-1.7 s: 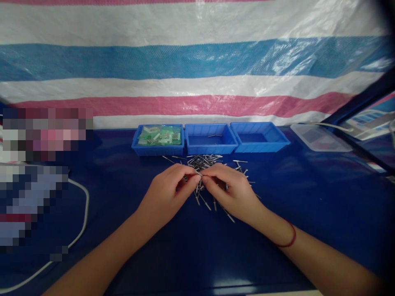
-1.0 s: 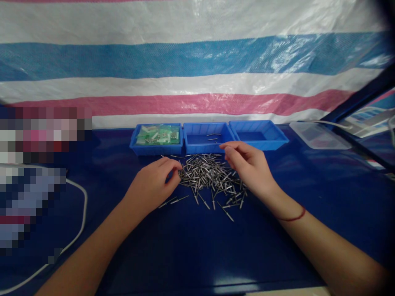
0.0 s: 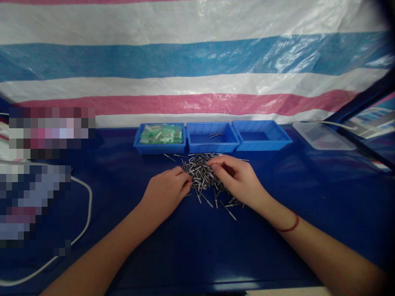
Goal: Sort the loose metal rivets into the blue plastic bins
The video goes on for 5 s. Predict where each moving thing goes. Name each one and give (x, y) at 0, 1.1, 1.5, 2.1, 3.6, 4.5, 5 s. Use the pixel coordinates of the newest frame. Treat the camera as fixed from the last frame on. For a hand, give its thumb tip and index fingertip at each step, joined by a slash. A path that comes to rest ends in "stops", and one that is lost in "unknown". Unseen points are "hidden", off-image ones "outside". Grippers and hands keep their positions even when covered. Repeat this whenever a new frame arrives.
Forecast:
left hand: (190, 182)/(190, 184) (195, 176)/(197, 175) (200, 177)/(200, 175) (198, 179)/(204, 178) (188, 178)/(194, 176) (202, 180)/(204, 178) (201, 177)/(203, 175)
right hand: (213, 166)/(207, 166) (206, 179)/(199, 174) (205, 181)/(200, 179) (209, 182)/(205, 176) (217, 162)/(215, 154) (206, 179)/(204, 183) (207, 178)/(208, 180)

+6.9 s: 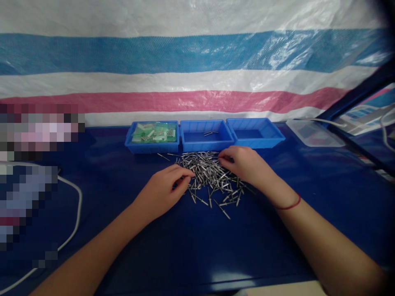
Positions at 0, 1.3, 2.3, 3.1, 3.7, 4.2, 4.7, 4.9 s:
thin metal rivet: (218, 156) (216, 140) hidden hidden hidden hidden hidden hidden
left hand: (189, 179)/(196, 177) (181, 181)/(185, 180) (182, 179)/(185, 177) (180, 177)/(184, 173) (182, 179)/(182, 179) (192, 178)/(195, 172) (194, 177)/(195, 173) (195, 178)/(197, 174)
right hand: (222, 159)/(220, 161) (228, 146)/(221, 139) (211, 166)/(202, 158) (193, 186)/(187, 183) (195, 183)/(191, 182) (197, 181)/(195, 180) (200, 178)/(196, 177) (201, 178)/(196, 176)

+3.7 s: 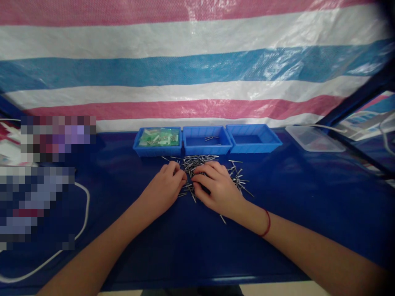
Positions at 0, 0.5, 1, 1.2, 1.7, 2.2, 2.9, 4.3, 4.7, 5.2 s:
thin metal rivet: hidden (194, 174) (196, 174) (197, 174) (198, 174) (209, 146) (193, 140) hidden hidden hidden
left hand: (184, 180)/(185, 180) (193, 178)/(196, 173) (195, 178)/(196, 174) (196, 178)/(198, 175) (194, 178)/(196, 176) (191, 175)/(195, 166) (183, 183)/(187, 181) (192, 178)/(192, 175) (191, 178)/(194, 176) (192, 179)/(199, 178)
right hand: (196, 184)/(192, 183) (197, 181)/(196, 181) (201, 179)/(197, 178) (201, 178)/(197, 177) (204, 176)/(200, 175) (210, 151)/(208, 147) (206, 168)/(200, 166) (200, 176)/(197, 175) (202, 175)/(199, 177) (199, 179)/(199, 177)

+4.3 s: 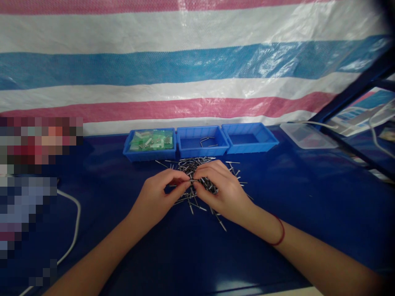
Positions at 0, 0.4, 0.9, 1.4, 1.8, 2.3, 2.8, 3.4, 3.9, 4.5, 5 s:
thin metal rivet: (191, 181) (193, 182) (191, 182) (214, 139) hidden hidden hidden hidden hidden hidden hidden
thin metal rivet: hidden hidden hidden hidden hidden hidden (188, 177) (194, 180) (204, 169) (191, 181) (193, 178)
left hand: (188, 185)/(189, 182) (188, 185)/(191, 183) (189, 186)/(196, 184) (185, 180)/(190, 176) (173, 179)/(177, 179) (179, 188)/(180, 187) (185, 180)/(185, 182) (191, 186)/(191, 184) (186, 185)/(191, 180) (188, 183)/(189, 183) (191, 183)/(190, 180)
right hand: (197, 183)/(194, 183) (199, 182)/(196, 185) (196, 187)/(196, 185) (218, 147)/(219, 135) (214, 161)/(210, 151) (202, 179)/(193, 171) (195, 185)/(191, 180) (199, 183)/(198, 184) (209, 171)/(207, 175) (196, 185)/(195, 186) (196, 180)/(194, 185)

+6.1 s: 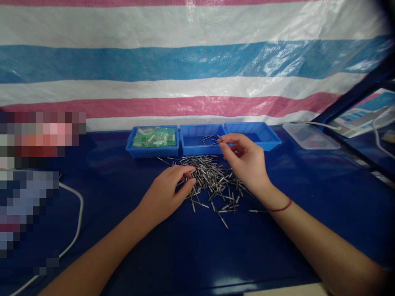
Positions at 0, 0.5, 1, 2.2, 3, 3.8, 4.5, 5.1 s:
thin metal rivet: hidden hidden hidden (193, 175) (215, 143) hidden hidden hidden
left hand: (194, 181)/(196, 172) (178, 186)/(177, 184) (184, 178)/(185, 180) (191, 179)/(190, 179) (181, 175)/(185, 170) (179, 181)/(176, 179) (192, 180)/(193, 184) (195, 184)/(195, 184)
right hand: (221, 147)/(220, 141) (216, 159)/(214, 147) (204, 175)/(198, 170) (201, 176)/(193, 173) (225, 142)/(219, 144) (205, 168)/(201, 170) (197, 180)/(199, 182) (201, 180)/(196, 181)

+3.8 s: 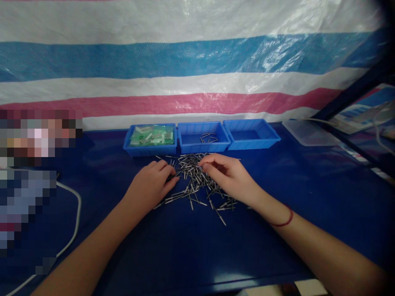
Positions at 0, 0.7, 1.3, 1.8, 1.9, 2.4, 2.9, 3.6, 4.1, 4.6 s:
thin metal rivet: hidden (192, 176) (193, 176) (197, 162) (213, 139) hidden hidden hidden hidden hidden
thin metal rivet: hidden hidden hidden hidden hidden hidden hidden (191, 175) (193, 180) (212, 137)
left hand: (177, 179)/(174, 178) (190, 179)/(191, 182) (193, 182)/(192, 182) (189, 178)/(187, 173) (189, 179)/(188, 171) (170, 178)/(174, 177) (182, 176)/(181, 177) (187, 178)/(191, 176) (190, 181)/(196, 182) (184, 177)/(191, 167)
right hand: (203, 167)/(198, 168) (194, 178)/(197, 180) (199, 178)/(194, 179) (204, 166)/(199, 168) (218, 148)/(212, 149) (221, 146)/(214, 148) (203, 171)/(196, 170) (194, 180)/(192, 181) (197, 181)/(202, 187) (220, 143)/(220, 130)

